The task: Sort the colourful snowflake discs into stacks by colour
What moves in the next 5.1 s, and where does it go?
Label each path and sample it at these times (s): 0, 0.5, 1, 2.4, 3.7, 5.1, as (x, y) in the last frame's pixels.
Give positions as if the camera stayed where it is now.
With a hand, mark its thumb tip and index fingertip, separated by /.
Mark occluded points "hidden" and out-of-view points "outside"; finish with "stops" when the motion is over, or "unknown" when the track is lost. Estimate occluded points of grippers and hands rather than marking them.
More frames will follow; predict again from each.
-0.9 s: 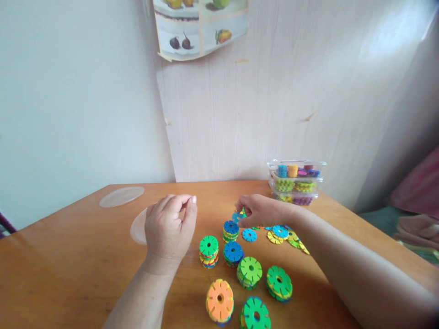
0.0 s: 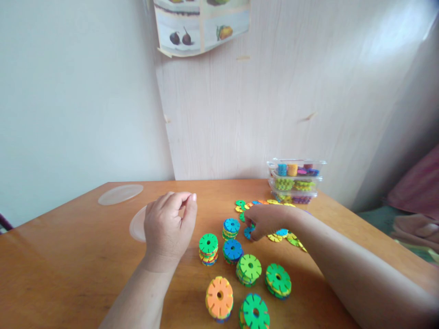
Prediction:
light blue snowflake disc: (249, 233) (253, 241) (253, 232) (231, 222) stops
right hand: (253, 241)/(253, 232) (259, 248)/(256, 233) (257, 233)/(256, 226) (244, 210)/(242, 207) (252, 232)/(249, 220) (262, 232)/(257, 223)

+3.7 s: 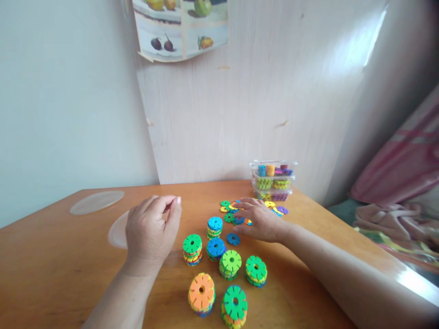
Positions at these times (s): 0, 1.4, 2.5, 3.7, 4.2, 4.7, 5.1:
dark blue snowflake disc: (238, 220) (243, 224) (234, 242) (234, 242) hidden hidden hidden
right hand: (235, 230)/(233, 220) (245, 230)/(241, 222) (248, 222)/(246, 221) (246, 226)/(240, 220) (246, 233)/(234, 220) (246, 230)/(235, 219) (244, 228)/(235, 219)

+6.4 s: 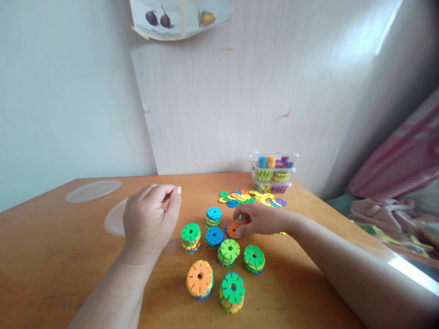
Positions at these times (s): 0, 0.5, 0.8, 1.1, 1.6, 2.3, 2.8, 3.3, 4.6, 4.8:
yellow snowflake disc: hidden hidden (249, 211) (249, 211) (247, 211) (231, 225) (231, 225) (231, 225) hidden hidden
right hand: (238, 235)/(237, 223) (234, 239)/(233, 227) (253, 205)/(249, 201) (252, 215)/(252, 209) (244, 220)/(242, 210) (258, 207)/(259, 204) (256, 211)/(256, 204) (255, 207)/(263, 211) (253, 201)/(252, 204) (255, 208)/(257, 205)

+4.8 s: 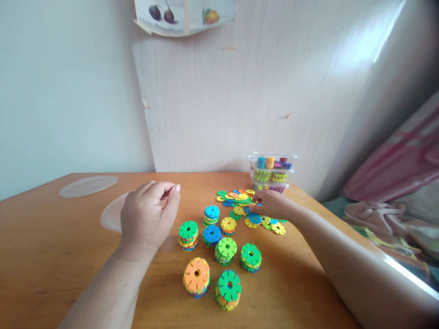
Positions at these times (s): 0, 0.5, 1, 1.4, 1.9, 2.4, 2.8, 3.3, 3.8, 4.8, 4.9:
dark blue snowflake disc: hidden (246, 216) (239, 213) (229, 224) (229, 224) (229, 224) (229, 224) hidden hidden hidden hidden
right hand: (252, 208)/(255, 205) (250, 215)/(251, 210) (243, 211)/(246, 213) (250, 203)/(249, 205) (252, 207)/(255, 207) (256, 202)/(256, 205) (253, 199)/(254, 201) (234, 224)/(235, 219) (231, 237)/(230, 222) (245, 207)/(249, 206) (239, 212)/(242, 209)

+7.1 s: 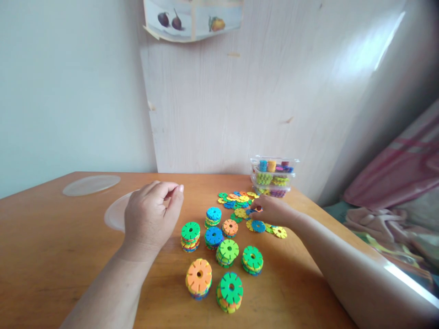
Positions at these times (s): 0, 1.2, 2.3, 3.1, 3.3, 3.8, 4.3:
yellow snowflake disc: (240, 213) (240, 213) (240, 213) (240, 213) (240, 213) (229, 222) (230, 224)
right hand: (253, 215)/(254, 214) (254, 205)/(250, 200) (236, 238)/(236, 228) (244, 214)/(243, 207) (242, 217)/(242, 213) (233, 229)/(232, 216) (251, 214)/(255, 210)

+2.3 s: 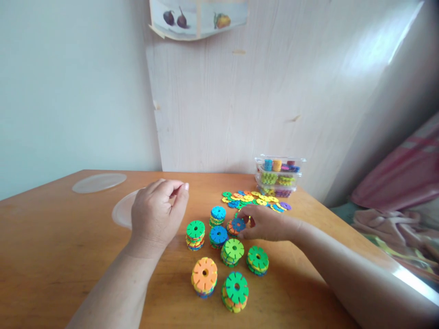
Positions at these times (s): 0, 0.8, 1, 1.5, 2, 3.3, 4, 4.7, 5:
yellow snowflake disc: (244, 212) (244, 212) (244, 212) (234, 221) (234, 223) hidden hidden hidden hidden
blue snowflake disc: hidden hidden hidden hidden (255, 210) (236, 222) hidden hidden hidden
light blue snowflake disc: (263, 226) (263, 226) (263, 226) (263, 226) (263, 226) (263, 221) (237, 220) stops
dark blue snowflake disc: hidden hidden hidden hidden hidden hidden hidden (262, 215) (253, 237)
right hand: (241, 237)/(241, 227) (249, 213)/(247, 206) (246, 217)/(247, 212) (237, 228)/(236, 215) (255, 213)/(259, 210) (262, 231)/(259, 221) (250, 205)/(248, 202) (260, 223)/(263, 216) (255, 228)/(254, 220)

